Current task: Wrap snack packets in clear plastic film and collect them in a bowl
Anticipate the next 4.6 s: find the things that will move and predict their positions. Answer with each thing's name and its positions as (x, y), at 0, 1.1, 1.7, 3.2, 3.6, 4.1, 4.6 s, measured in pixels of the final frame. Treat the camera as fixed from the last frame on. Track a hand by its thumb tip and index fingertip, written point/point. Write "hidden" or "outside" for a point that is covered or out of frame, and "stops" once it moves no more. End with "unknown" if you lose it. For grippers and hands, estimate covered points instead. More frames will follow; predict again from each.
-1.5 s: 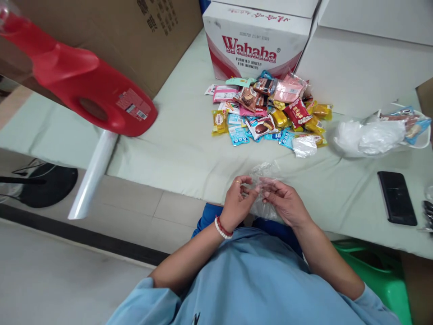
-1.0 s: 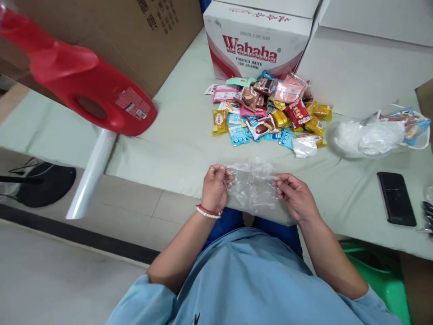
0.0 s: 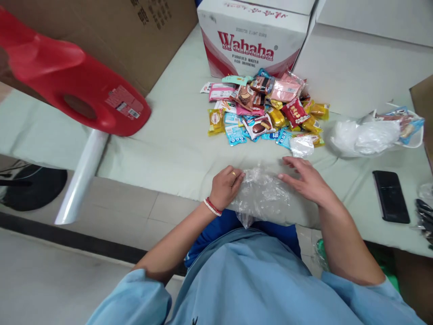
clear plastic film sheet: (260, 192) (255, 179) (256, 177) (247, 185) stops
white and brown snack packet: (258, 126) (258, 126) (258, 126) (246, 171) (251, 173) (246, 177) (246, 177)
blue snack packet: (269, 135) (269, 135) (269, 135) (269, 135) (269, 135) (269, 135) (259, 128)
left hand: (244, 174)/(244, 178) (229, 177)/(234, 168) (241, 177)/(248, 170) (234, 170)/(238, 155) (230, 166)/(231, 152) stops
right hand: (278, 177)/(279, 164) (250, 195)/(241, 184) (252, 197)/(245, 183) (249, 171)/(248, 159) (254, 179)/(248, 160) (253, 139)/(254, 138) (252, 133)/(255, 129)

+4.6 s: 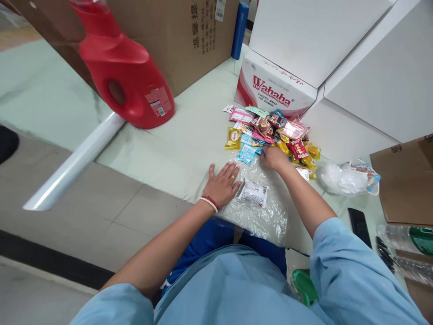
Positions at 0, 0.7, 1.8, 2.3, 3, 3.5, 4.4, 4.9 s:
clear plastic film sheet: (256, 202) (256, 202) (256, 195) (259, 185) (257, 185) (253, 189) (250, 191) (249, 188)
blue snack packet: (261, 152) (255, 193) (256, 191) (256, 191) (260, 193) (258, 196) (252, 194) (252, 192)
left hand: (240, 181)/(241, 168) (240, 182)/(241, 169) (225, 205)/(238, 196) (226, 185)/(222, 190) (254, 197)/(264, 193) (251, 197)/(258, 194) (214, 200)/(219, 206) (239, 184)/(235, 173)
right hand: (262, 156)/(264, 153) (265, 194)/(269, 187) (273, 234)/(267, 231) (282, 197)/(280, 199) (260, 172)/(259, 160) (265, 192)/(254, 192) (261, 201)/(248, 193) (260, 202)/(246, 190)

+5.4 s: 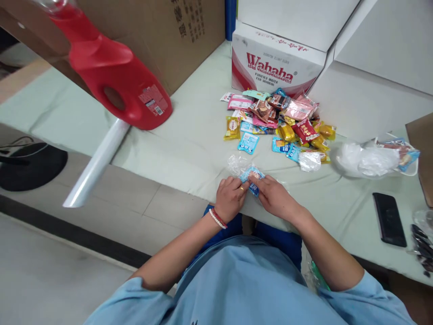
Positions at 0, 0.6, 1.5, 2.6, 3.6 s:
clear plastic film sheet: (249, 175) (250, 176) (254, 179) (259, 179) (255, 172)
left hand: (247, 186)/(251, 183) (239, 163)/(230, 160) (238, 176)/(238, 179) (254, 186)/(259, 177) (255, 176)/(254, 171)
right hand: (261, 192)/(247, 177) (258, 190)/(244, 178) (258, 189)/(243, 185) (278, 184)/(279, 182) (263, 171)/(259, 170)

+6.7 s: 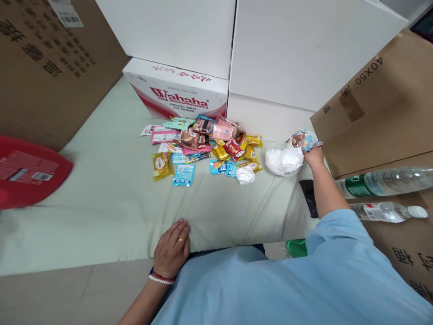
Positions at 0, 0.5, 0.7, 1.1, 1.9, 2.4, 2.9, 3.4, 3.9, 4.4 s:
clear plastic film sheet: (312, 143) (308, 145) (305, 146) (307, 140) (305, 150) stops
blue snack packet: (311, 143) (307, 145) (305, 146) (307, 140) (305, 150) stops
clear plastic film sheet: (246, 174) (246, 174) (246, 174) (246, 174) (245, 176) (221, 206) (223, 198) (220, 210) (208, 224) (204, 225)
left hand: (185, 235)/(193, 223) (184, 236)/(193, 224) (184, 235)/(192, 224) (185, 235)/(192, 225) (201, 228)/(206, 227) (221, 214)/(219, 209) (202, 209)/(200, 210) (208, 210)/(209, 211) (200, 208)/(199, 213) (192, 208)/(191, 216)

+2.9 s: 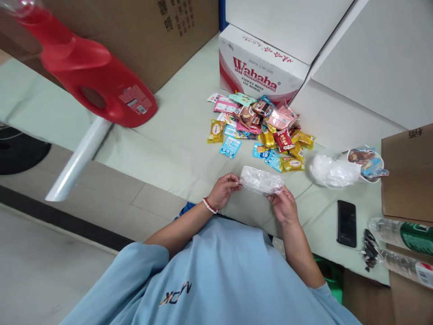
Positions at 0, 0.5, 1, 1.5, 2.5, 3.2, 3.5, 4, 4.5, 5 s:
clear plastic film sheet: (260, 181) (257, 189) (243, 195) (240, 194) (236, 181) (226, 180) (235, 179) (241, 188) (242, 189) (238, 188)
left hand: (240, 181)/(236, 182) (248, 184)/(246, 186) (242, 179)/(236, 183) (237, 176)/(230, 183) (209, 170)/(200, 166) (241, 197)/(238, 199) (205, 184)/(203, 185) (219, 191)/(213, 174) (216, 166)/(214, 173) (207, 166)/(209, 171)
right hand: (275, 189)/(274, 187) (269, 190)/(271, 190) (246, 196)/(248, 193) (243, 193)/(245, 189) (269, 206)/(271, 209) (248, 185)/(253, 172) (260, 179)/(260, 180) (265, 193)/(266, 196) (273, 199)/(274, 199) (265, 181)/(266, 182)

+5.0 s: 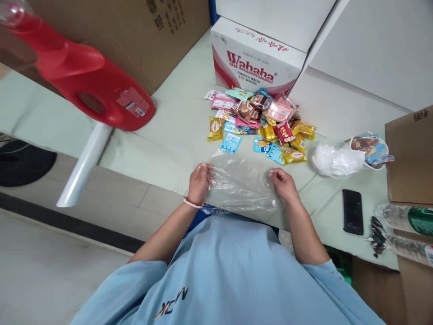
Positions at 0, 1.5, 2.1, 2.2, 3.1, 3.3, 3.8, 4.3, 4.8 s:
yellow snack packet: (269, 133) (269, 133) (266, 135) (268, 141) (238, 174) stops
red snack packet: (283, 132) (283, 132) (283, 132) (283, 132) (275, 140) (250, 171) (243, 175) (239, 178) (240, 180)
left hand: (209, 163)/(211, 168) (229, 169)/(231, 156) unknown
right hand: (267, 174)/(269, 176) (276, 166)/(272, 163) (270, 141)/(273, 132) (270, 148)/(272, 137) (276, 147)/(278, 138) (257, 174)/(251, 164) (249, 182)/(245, 167) (244, 186)/(241, 166) (264, 214)/(260, 211)

